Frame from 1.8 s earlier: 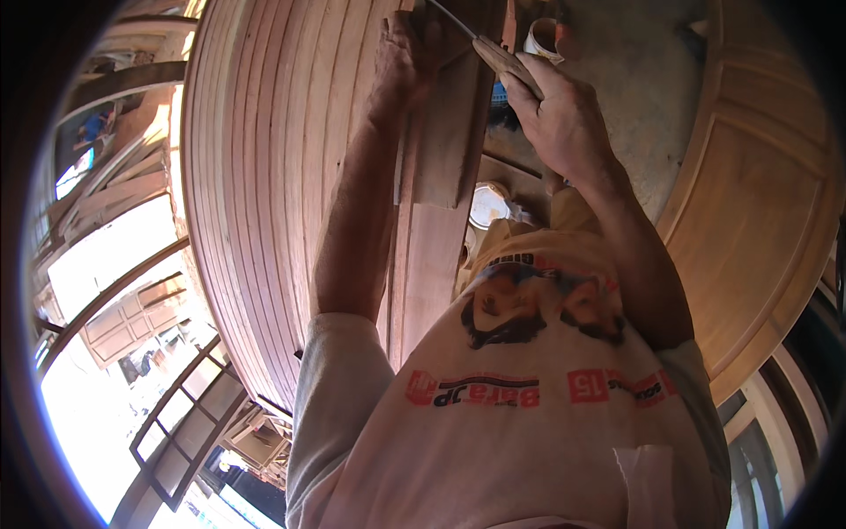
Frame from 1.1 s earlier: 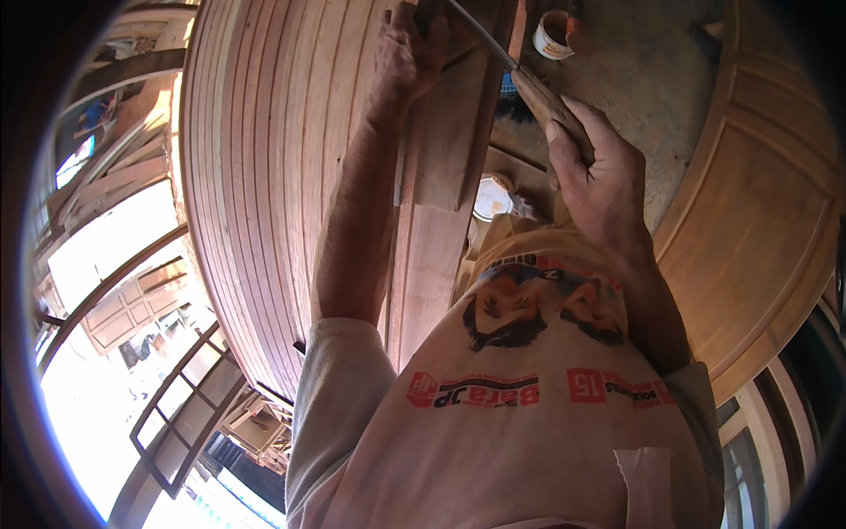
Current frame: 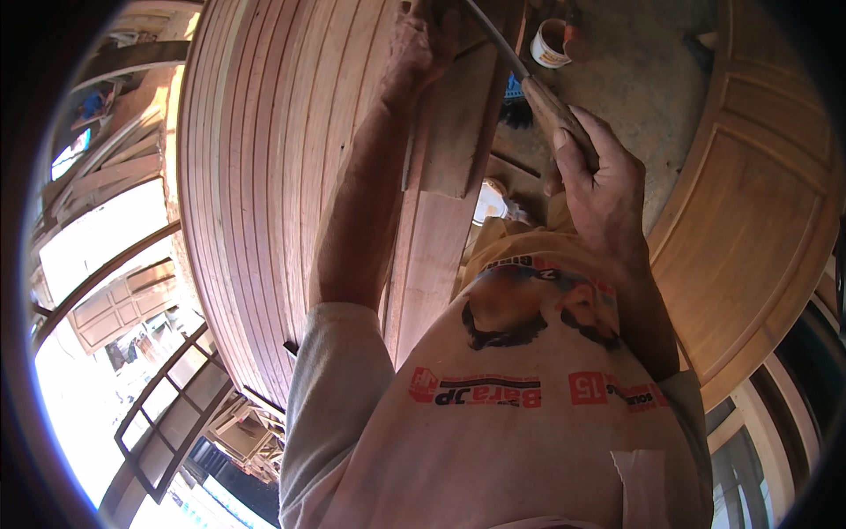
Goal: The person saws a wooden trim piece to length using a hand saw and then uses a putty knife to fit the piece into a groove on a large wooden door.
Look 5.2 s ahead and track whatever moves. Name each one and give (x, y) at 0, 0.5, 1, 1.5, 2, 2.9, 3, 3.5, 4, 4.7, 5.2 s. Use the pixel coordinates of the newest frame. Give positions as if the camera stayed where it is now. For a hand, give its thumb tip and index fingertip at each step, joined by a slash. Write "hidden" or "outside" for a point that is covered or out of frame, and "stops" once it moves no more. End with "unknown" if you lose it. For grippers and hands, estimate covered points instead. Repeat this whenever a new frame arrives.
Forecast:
hand saw with wooden handle: (525, 79) (512, 55) (525, 69) (498, 30) (491, 24) (524, 72) (485, 20) (492, 42) (530, 91) (519, 81) (575, 95)
left hand: (449, 11)/(428, 1) (450, 11)/outside (444, 11)/(434, 3) (449, 11)/(439, 2) (446, 11)/(436, 3) (455, 15)/(444, 7) (453, 8)/(443, 0) (442, 17)/(434, 15) (456, 16)/(444, 15) (444, 20)/(426, 13) (448, 12)/(426, 2)
right hand: (558, 137)/(562, 111) (545, 104)/(547, 83) (560, 116)/(560, 109) (526, 67)/(535, 72) (519, 62)/(528, 59) (544, 107)/(557, 119) (512, 57)/(531, 68) (523, 81)/(531, 70) (554, 126)/(569, 128) (550, 117)/(559, 114) (621, 154)/(622, 129)

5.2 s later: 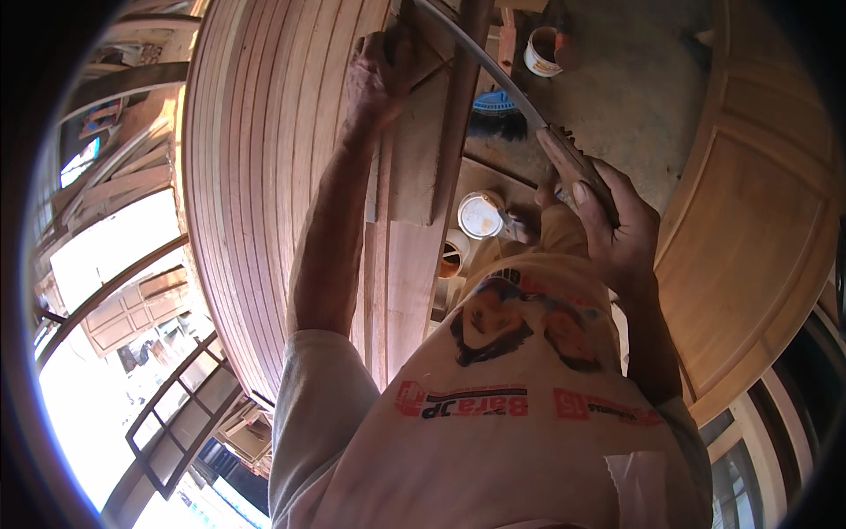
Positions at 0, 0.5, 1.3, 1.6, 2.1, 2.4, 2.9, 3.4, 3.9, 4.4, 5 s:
hand saw with wooden handle: (535, 122) (508, 119) (326, 101) (323, 108) stops
thin wooden trim strip: (374, 169) (385, 120) (322, 178) (479, 51) outside outside hidden hidden hidden hidden hidden
left hand: (411, 44)/(392, 34) (404, 176)/(357, 160) (374, 285)/(373, 260) (511, 171)/(513, 155) (641, 66)/(637, 78) (658, 7)/(662, 25) unknown
right hand: (577, 183)/(580, 156) (549, 191)/(555, 158) (381, 121)/(361, 91) unknown

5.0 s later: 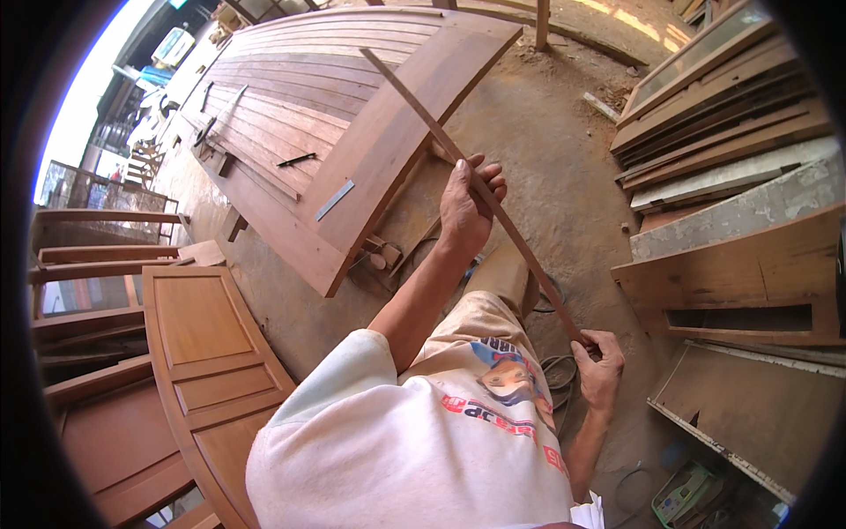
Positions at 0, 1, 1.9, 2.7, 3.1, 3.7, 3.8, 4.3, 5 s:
thin wooden trim strip: (485, 196) (444, 105) (385, 100) (368, 122) (366, 122) (360, 124) (360, 125) (363, 129) (385, 120)
left hand: (454, 162)/(480, 158) (484, 83)/(474, 84) (284, 198)/(280, 211) (294, 224)/(288, 234) (293, 217)/(291, 229) (287, 226)/(284, 235) (286, 227)/(283, 237) (289, 230)/(286, 240) (283, 208)/(282, 222)
right hand: (576, 345)/(585, 330) (513, 62)/(499, 37) (450, 45)/(441, 44) (417, 53)/(407, 55) (417, 55)/(405, 58) (413, 57)/(403, 59) (410, 60)/(401, 63) (405, 70)/(397, 71) (387, 84)/(376, 83)

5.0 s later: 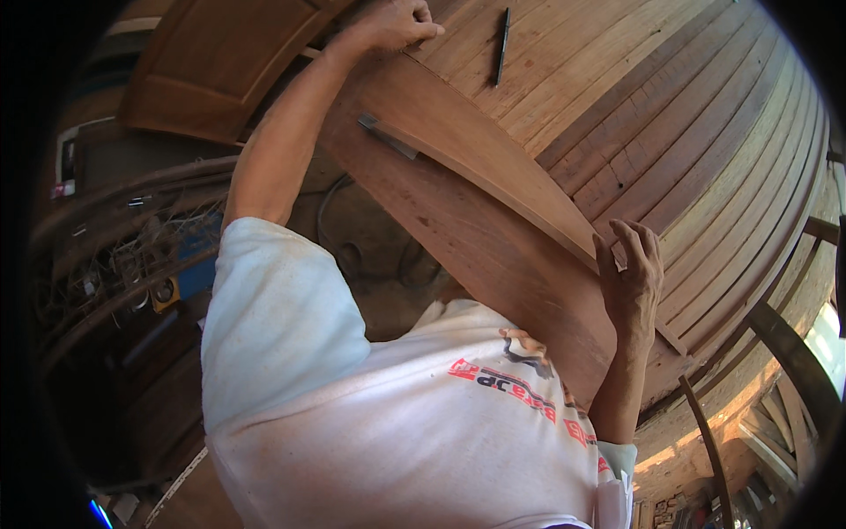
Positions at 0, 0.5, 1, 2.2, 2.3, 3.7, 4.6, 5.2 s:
thin wooden trim strip: (535, 216) (529, 216) (528, 219) (544, 247) (545, 248) (560, 222) (528, 229) (534, 211)
left hand: (437, 28)/(417, 28) (436, 29)/(420, 31) (394, 48)/(370, 49) (385, 33)/(376, 25) (387, 31)/(377, 23) (372, 271)/(370, 269) (319, 239)/(323, 241) (286, 160)/(290, 163)
right hand: (601, 242)/(616, 224) (572, 252)/(580, 235) (578, 262)/(582, 249) (581, 288)/(609, 289) (581, 290)/(609, 291) (595, 239)/(615, 244) (532, 222)/(559, 222) (530, 240)/(555, 253)

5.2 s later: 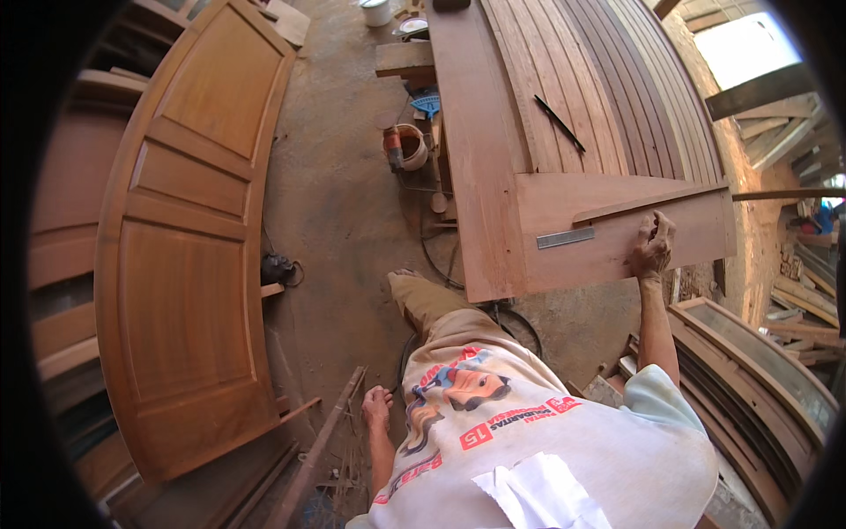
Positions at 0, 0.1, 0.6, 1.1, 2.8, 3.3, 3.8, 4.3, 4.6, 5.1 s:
putty knife with yellow handle: hidden hidden (410, 34) (410, 34) (410, 34) (410, 40) (366, 62) (330, 105) (344, 149) (484, 207)
left hand: (376, 386)/(379, 386) (371, 366)/(374, 366) (278, 258)/(282, 262) (261, 181)/(263, 187) unknown
right hand: (647, 220)/(657, 212) (653, 226)/(663, 219) (647, 191)/(662, 191) (362, 53)/(374, 37) (409, 49)/(415, 45) (417, 45)/(421, 47) (363, 72)/(370, 74) (317, 122)/(328, 125) (333, 173)/(342, 180) (484, 235)/(494, 247)

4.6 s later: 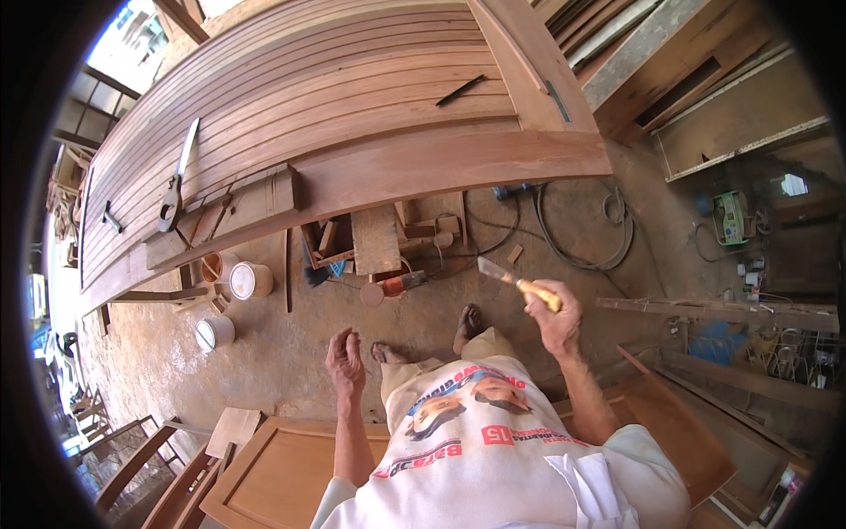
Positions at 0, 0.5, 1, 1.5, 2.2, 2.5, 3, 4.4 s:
putty knife with yellow handle: (518, 283) (589, 151) (578, 136) (548, 114) (549, 113) (541, 113) (553, 111) (547, 120)
left hand: (350, 336)/(351, 330) (421, 127)/(407, 107) (423, 140)/(412, 129) (427, 133)/(415, 125) unknown
right hand: (530, 296)/(534, 286) (591, 157)/(594, 151) (562, 138)/(558, 133) (537, 119)/(534, 115) (538, 119)/(536, 119) (534, 120)/(535, 120) (541, 116)/(540, 123) (539, 126)/(538, 125)

